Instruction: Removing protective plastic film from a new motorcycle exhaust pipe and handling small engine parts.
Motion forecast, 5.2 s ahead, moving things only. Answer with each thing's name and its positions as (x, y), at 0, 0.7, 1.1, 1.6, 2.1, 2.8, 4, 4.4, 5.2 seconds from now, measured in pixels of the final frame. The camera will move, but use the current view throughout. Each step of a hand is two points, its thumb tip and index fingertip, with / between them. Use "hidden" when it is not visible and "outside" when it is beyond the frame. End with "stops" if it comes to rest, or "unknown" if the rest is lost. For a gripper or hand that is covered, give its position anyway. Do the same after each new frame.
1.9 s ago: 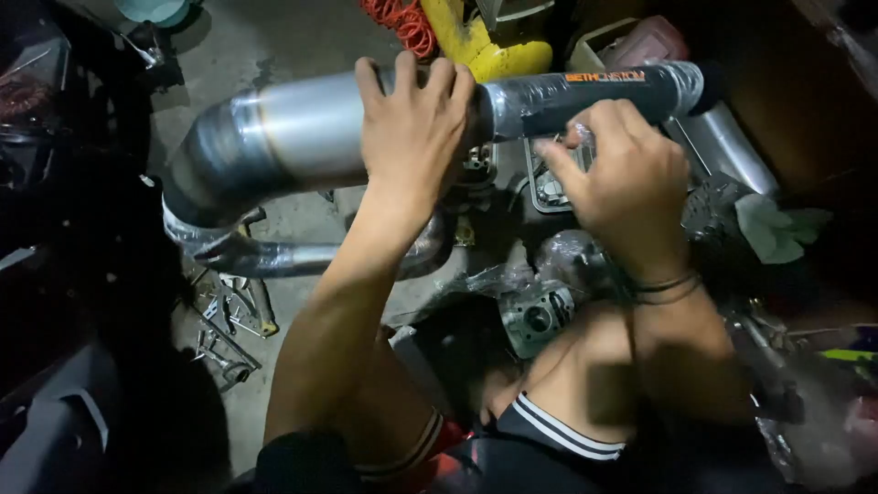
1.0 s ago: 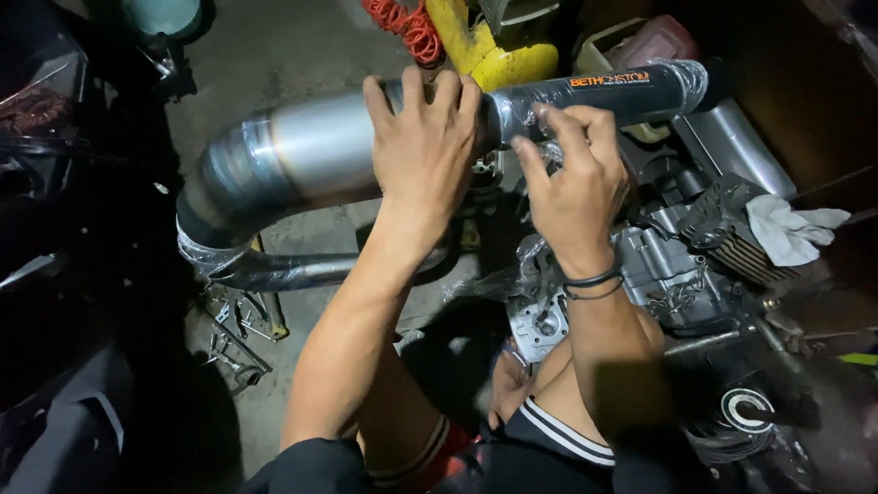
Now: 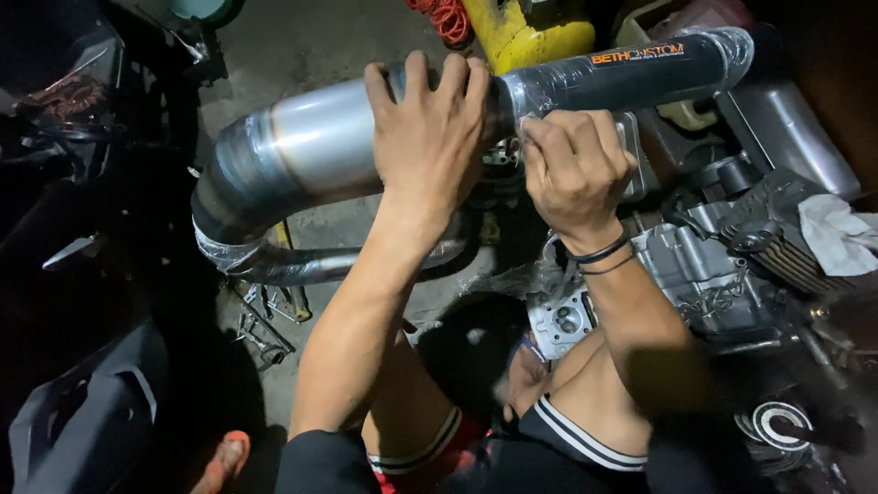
steel motorcycle exhaust pipe with black muffler: (359, 137) (359, 130) (364, 130) (362, 129) (362, 132) (354, 139) (345, 134) (342, 127) (360, 114)
crumpled strip of clear plastic film: (531, 140) (540, 208) (538, 212) (546, 217) (543, 217) (556, 99) (528, 176) (508, 151) (522, 156)
left hand: (462, 87)/(466, 63) (467, 89)/(469, 62) (471, 78)/(473, 66) (472, 84)/(472, 65) (471, 85)/(473, 66) (457, 95)/(464, 66) (453, 102)/(458, 67) (444, 102)/(456, 56) (476, 96)/(485, 62)
right hand: (534, 124)/(530, 126) (517, 117)/(524, 117) (533, 107)/(545, 135) (559, 110)/(568, 106) (516, 126)/(539, 106) (574, 76)/(581, 75) (531, 180)/(536, 167) (519, 152)/(532, 168) (533, 166)/(537, 193)

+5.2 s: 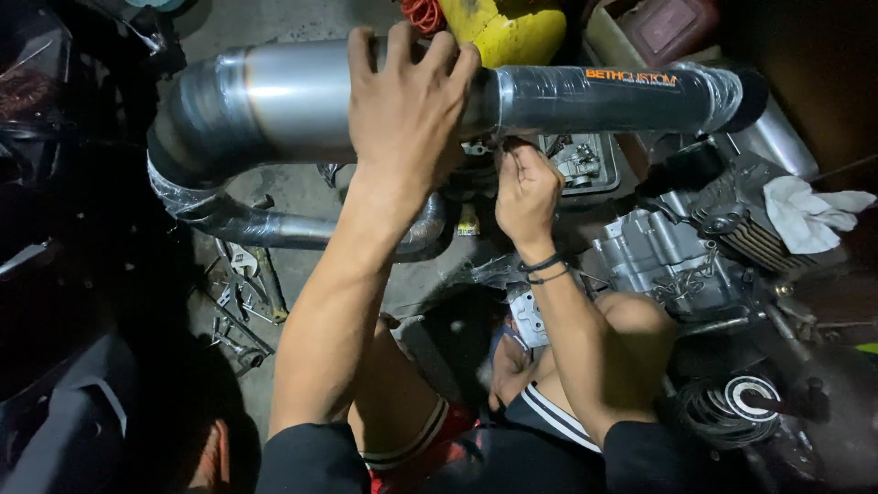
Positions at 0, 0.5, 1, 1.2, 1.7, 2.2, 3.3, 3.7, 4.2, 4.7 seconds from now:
steel motorcycle exhaust pipe with black muffler: (332, 103) (303, 108) (295, 108) (295, 114) (301, 150) (334, 325) (370, 365) (383, 269) (410, 264) (410, 264)
crumpled strip of clear plastic film: (499, 144) (493, 231) (514, 237) (481, 270) (689, 188) (827, 214) (724, 174) (652, 151) (663, 159) (678, 152)
left hand: (451, 82)/(460, 47) (409, 66)/(423, 22) (393, 81)/(415, 27) (399, 89)/(415, 30) (407, 126)/(422, 74) (433, 294)/(445, 277) (172, 396)/(201, 326) (235, 271)/(257, 257) (278, 259)/(283, 243) (254, 261)/(233, 261)
right hand: (511, 154)/(515, 181) (498, 229)/(491, 219) (518, 220)/(514, 223) (477, 291)/(477, 255) (728, 199)/(703, 180) (806, 236)/(831, 193) (711, 187)/(707, 168) (638, 160)/(634, 156) (653, 168)/(652, 163) (670, 162)/(669, 166)

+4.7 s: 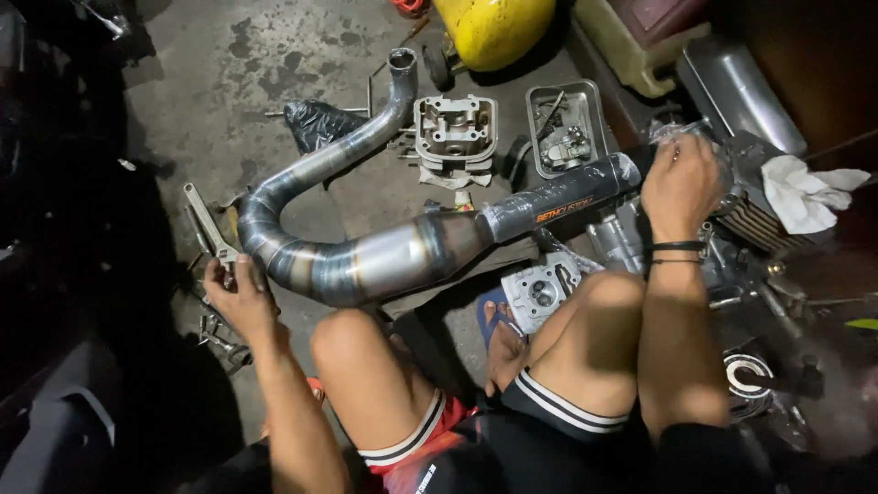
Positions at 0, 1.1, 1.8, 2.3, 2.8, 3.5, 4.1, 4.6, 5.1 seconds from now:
crumpled strip of clear plastic film: (678, 133) (490, 325) (468, 310) (529, 403) (495, 311) (483, 346) outside hidden hidden
left hand: (240, 259)/(218, 260) (486, 334)/(484, 328) (456, 356)/(453, 319) (517, 399)/(519, 402) (493, 344)/(496, 303) (501, 347)/(483, 346) outside outside (669, 178)/(697, 161)
right hand: (670, 144)/(668, 148) (498, 333)/(485, 325) (514, 344)/(512, 352) (544, 348)/(543, 343) (520, 357)/(525, 338) (491, 324)/(472, 314) outside unknown

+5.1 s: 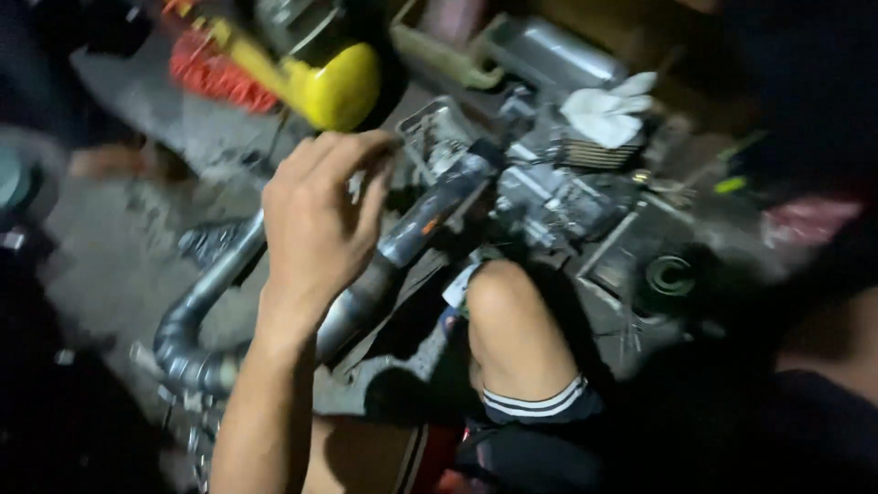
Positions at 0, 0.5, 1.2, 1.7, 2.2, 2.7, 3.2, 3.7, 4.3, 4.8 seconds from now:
steel motorcycle exhaust pipe with black muffler: (339, 316) (315, 316) (311, 325) (308, 328) (305, 329) (302, 324) (300, 326) (293, 334) (279, 350) (276, 352)
clear plastic film wrap: (471, 170) (473, 167) (484, 156) (479, 165) (477, 185) (466, 196) (471, 189) (467, 196) (419, 217) (421, 225)
left hand: (393, 168)/(402, 148) (423, 216)/(420, 196) (436, 233)/(413, 199) (434, 230)/(413, 200) (431, 225)/(416, 201) (417, 224)/(415, 200) (414, 222)/(411, 198) (437, 253)/(405, 209) (417, 270)/(375, 223) (418, 269)/(377, 226)

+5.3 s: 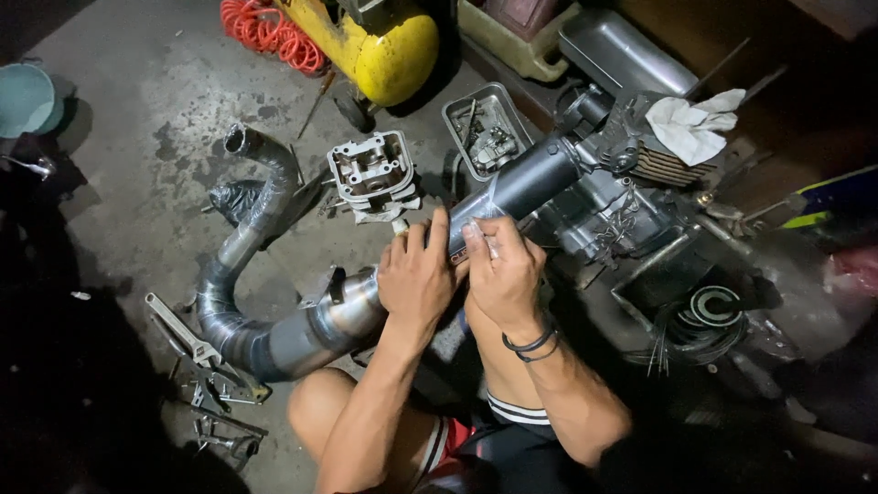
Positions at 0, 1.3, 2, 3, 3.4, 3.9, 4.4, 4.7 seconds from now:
steel motorcycle exhaust pipe with black muffler: (316, 331) (312, 317) (311, 320) (319, 312) (323, 308) (324, 307) (331, 305) (335, 300)
clear plastic film wrap: (480, 226) (526, 186) (507, 168) (507, 177) (496, 181) (500, 182) (507, 204) (500, 195)
left hand: (469, 263)/(438, 213) (469, 240)/(442, 193) (470, 240)/(444, 193) (474, 236)/(449, 193) (459, 222)/(450, 193) (467, 226)/(453, 192) (474, 234)/(453, 192) (477, 232)/(454, 190)
right hand: (473, 228)/(477, 233) (543, 186)/(548, 187) (513, 181)/(516, 159) (513, 171)/(512, 169) (498, 191)/(507, 177) (512, 192)/(511, 184) (510, 221)/(516, 204) (510, 211)/(506, 204)

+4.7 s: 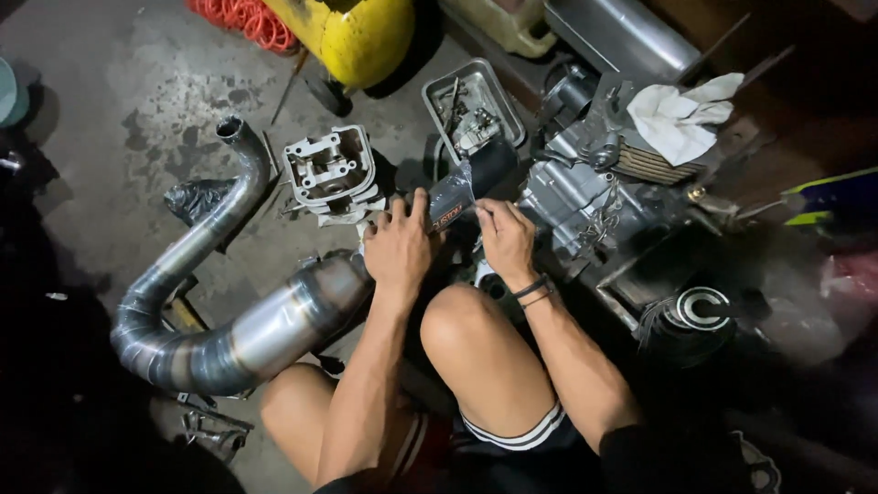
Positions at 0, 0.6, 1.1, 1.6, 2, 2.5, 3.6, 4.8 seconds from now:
clear plastic film wrap: (471, 195) (485, 208) (463, 196) (443, 171) (440, 167) (440, 169) (441, 183) (501, 207)
left hand: (445, 236)/(419, 191) (447, 236)/(420, 192) (447, 237)/(421, 192) (436, 178)/(421, 189) (433, 178)/(424, 178) (432, 176)/(419, 177) (429, 189)/(424, 178) (430, 232)/(429, 211)
right hand: (481, 212)/(477, 204) (497, 216)/(496, 220) (464, 220)/(464, 223) (460, 191)/(455, 195) (471, 180)/(458, 186) (498, 180)/(473, 183) (459, 180)/(448, 172) (484, 201)/(492, 212)

